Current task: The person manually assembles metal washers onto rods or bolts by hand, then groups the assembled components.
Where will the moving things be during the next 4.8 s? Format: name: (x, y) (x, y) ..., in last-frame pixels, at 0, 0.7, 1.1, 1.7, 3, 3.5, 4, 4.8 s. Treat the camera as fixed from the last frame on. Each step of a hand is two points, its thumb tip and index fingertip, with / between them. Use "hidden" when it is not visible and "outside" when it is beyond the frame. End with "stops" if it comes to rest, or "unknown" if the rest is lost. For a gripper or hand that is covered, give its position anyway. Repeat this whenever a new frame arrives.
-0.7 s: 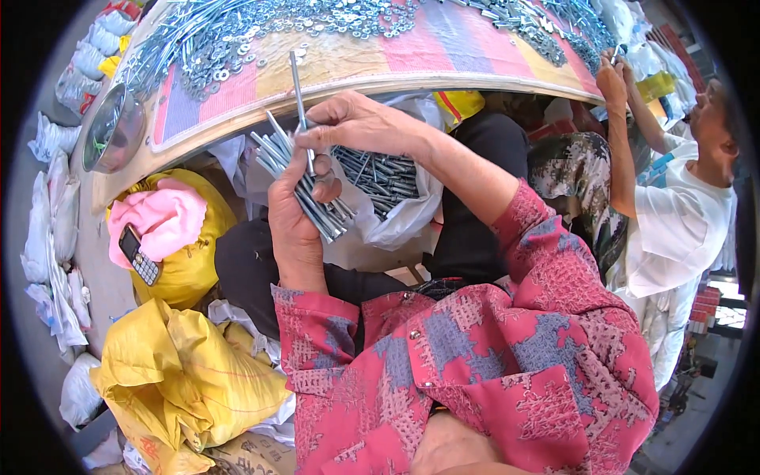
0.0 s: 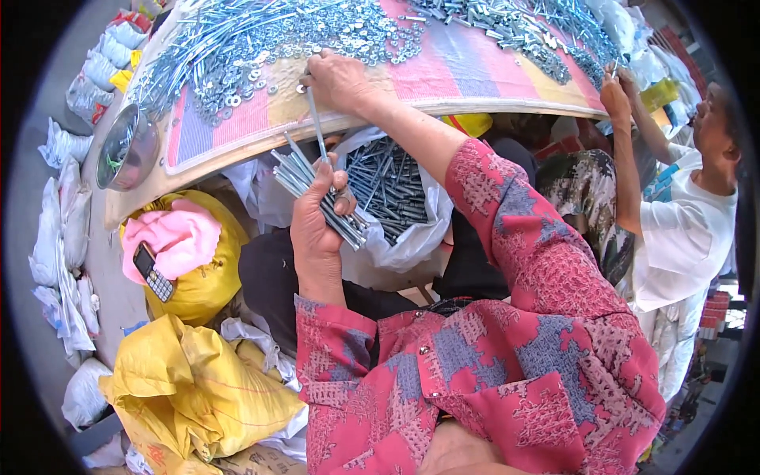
bundle of long metal bolts: (318, 196) (325, 190) (306, 184) (352, 180) (357, 174) (345, 184) stops
long metal bolt with sleeve: (318, 131) (327, 131) (307, 122) (372, 121) (380, 118) (363, 120) (357, 121) (364, 121)
small metal nut: hidden hidden hidden (374, 75) (384, 68) (361, 65) (354, 66) (365, 75)
left hand: (323, 165)/(332, 157) (337, 160)/(339, 159) (319, 155)/(320, 155) (376, 161)/(369, 156) (383, 159)/(379, 156) (367, 166)/(366, 162) (364, 166)/(357, 164) (365, 167)/(357, 164)
right hand: (306, 79)/(315, 72) (321, 108)/(316, 104) (310, 48)/(309, 41) (377, 70)/(376, 82) (387, 67)/(391, 76) (369, 65)/(370, 73) (359, 63)/(357, 66) (369, 78)/(359, 80)

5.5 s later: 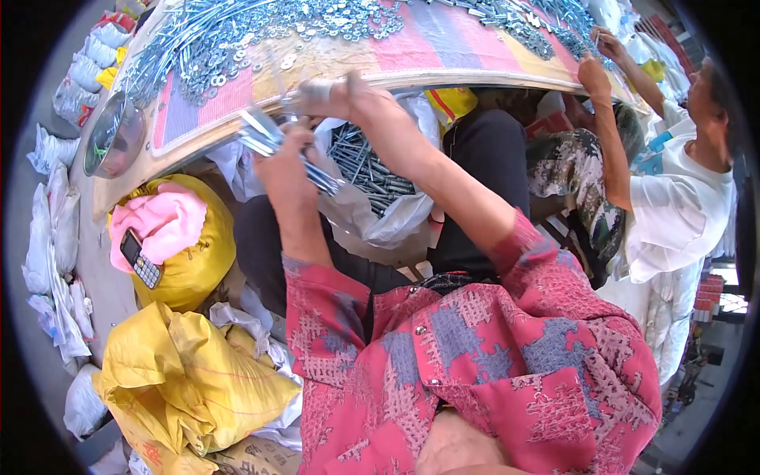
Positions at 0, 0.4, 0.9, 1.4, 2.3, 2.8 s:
bundle of long metal bolts: (289, 152) (273, 158) (308, 171) (295, 176) (348, 155) (344, 154)
long metal bolt with sleeve: (284, 95) (260, 107) (310, 99) (361, 129) hidden hidden
left hand: (306, 125)/(300, 124) (299, 128)/(290, 126) (321, 147)/(322, 140) (318, 152)/(320, 149) (364, 135)/(366, 137) (367, 138)/(367, 133)
right hand: (353, 70)/(309, 91) (348, 88)/(313, 117) (340, 97)/(323, 102) (367, 145)/(377, 139) (370, 29)/(376, 35) (397, 1)/outside

